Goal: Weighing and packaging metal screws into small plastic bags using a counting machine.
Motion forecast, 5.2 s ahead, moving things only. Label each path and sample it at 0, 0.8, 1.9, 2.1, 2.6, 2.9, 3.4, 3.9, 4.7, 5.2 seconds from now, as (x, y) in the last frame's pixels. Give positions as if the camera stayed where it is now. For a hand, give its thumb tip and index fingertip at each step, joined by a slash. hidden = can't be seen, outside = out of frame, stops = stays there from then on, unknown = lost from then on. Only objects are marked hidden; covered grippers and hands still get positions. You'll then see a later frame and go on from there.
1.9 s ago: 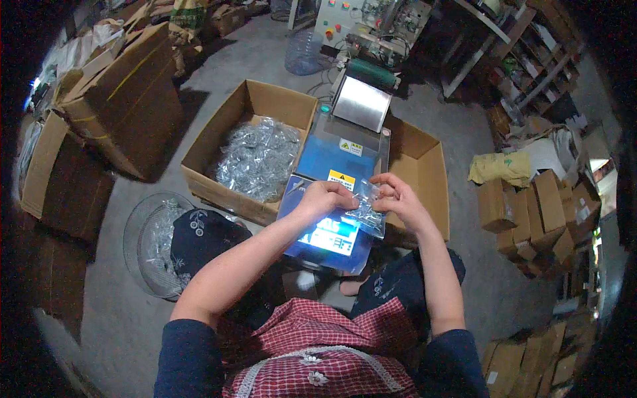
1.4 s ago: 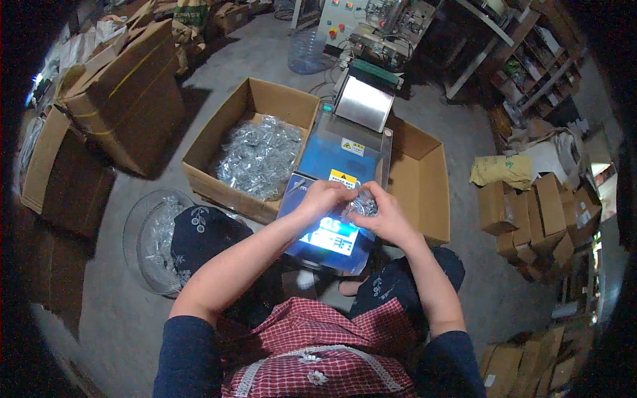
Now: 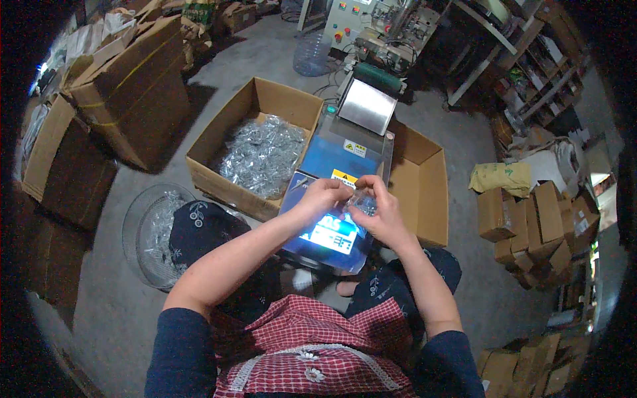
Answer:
small clear bag of screws: (362, 203) (362, 198) (357, 186) (356, 184) (339, 174) (376, 233) (358, 164) (359, 143) (372, 126) hidden
single metal screw: hidden hidden hidden hidden hidden hidden (296, 130) (291, 130) (284, 130) (281, 128)
left hand: (349, 192)/(351, 197) (353, 188)/(352, 192) (348, 183)/(350, 183) (343, 163)/(340, 165) (337, 137)/(331, 140) (286, 94)/(292, 97) (290, 117)/(298, 117) (284, 104)/(291, 107) (291, 116)/(297, 121) (289, 112)/(295, 117)
right hand: (352, 210)/(362, 184) (354, 204)/(365, 192) (354, 204)/(357, 193) (348, 202)/(351, 176) (354, 200)/(352, 187) (380, 225)/(369, 205) (379, 154)/(376, 157) (379, 136)/(376, 136) (382, 119)/(380, 117) (415, 74)/(402, 81)

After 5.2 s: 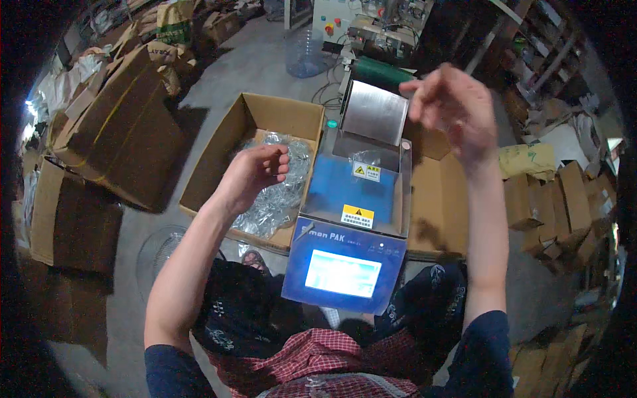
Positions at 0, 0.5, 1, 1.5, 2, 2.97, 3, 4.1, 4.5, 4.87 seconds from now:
small clear bag of screws: hidden hidden hidden (272, 157) (304, 125) (339, 190) (338, 187) (359, 193) stops
single metal screw: (273, 167) (269, 163) (265, 160) hidden hidden hidden hidden (283, 152) (288, 154) (289, 149)
left hand: (277, 148)/(288, 152) (276, 146)/(284, 151) (270, 144)/(278, 148) (271, 164)/(261, 168) (293, 132)/(295, 131) (283, 185)/(296, 181) (282, 186)/(296, 181) (283, 128)/(298, 128) (289, 131)/(304, 135) (288, 128)/(302, 129)
right hand: (444, 85)/(423, 96) (421, 139)/(420, 136) (400, 166)/(401, 173) (430, 172)/(428, 177) (460, 201)/(459, 207) (406, 301)/(412, 299) (402, 298)/(409, 295) (418, 194)/(411, 194) (414, 191)/(404, 196) (385, 189)/(391, 177)

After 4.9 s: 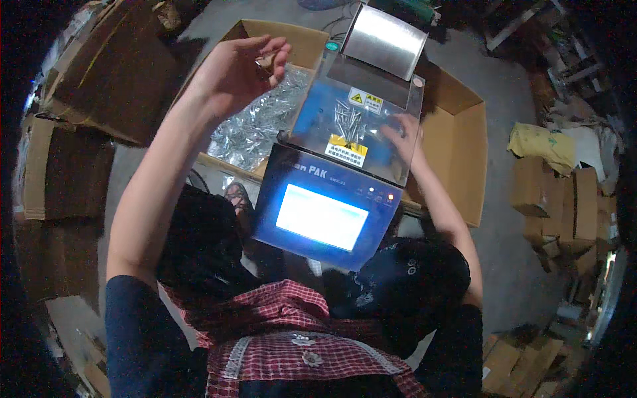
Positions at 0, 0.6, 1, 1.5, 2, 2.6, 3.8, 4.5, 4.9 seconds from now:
small clear bag of screws: hidden (445, 156) (426, 110) hidden hidden hidden (408, 198) (378, 203) (376, 202)
single metal screw: (264, 66) hidden hidden hidden (229, 73) (230, 74) hidden hidden hidden
left hand: (264, 41)/(283, 44) (280, 73)/(290, 78) (311, 91)/(325, 92) (260, 54)/(277, 52) (236, 52)/(255, 51) (238, 50)/(255, 52) (386, 223)/(385, 210) (345, 218)/(347, 214) (341, 212)/(340, 213)
right hand: (386, 130)/(395, 118) (451, 140)/(452, 126) (434, 94)/(429, 75) (435, 85)/(439, 76) (404, 102)/(405, 112) (408, 107)/(407, 122) (458, 149)/(442, 154) (449, 191)/(396, 177) (401, 230)/(375, 201)

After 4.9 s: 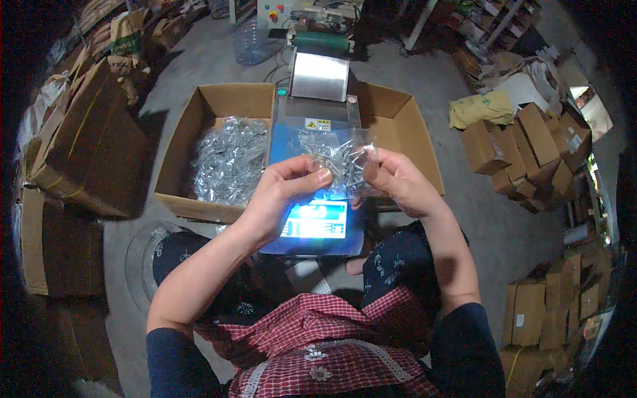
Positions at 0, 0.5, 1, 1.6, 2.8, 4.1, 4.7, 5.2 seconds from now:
small clear bag of screws: (344, 163) (339, 163) (342, 163) (351, 154) (341, 157) (308, 169) (346, 193) (346, 204)
left hand: (326, 175)/(325, 180) (304, 148)/(317, 174) (298, 146)/(322, 170) (301, 144)/(327, 172) (341, 183)/(342, 179) (306, 168)/(289, 163) (328, 195)/(323, 197) (334, 190)/(332, 195)
right hand: (363, 168)/(344, 167) (358, 175)/(351, 158) (364, 176)/(355, 152) (371, 172)/(353, 148) (366, 169)/(356, 155) (377, 156)/(370, 150) (346, 199)/(339, 178) (346, 201)/(344, 193)

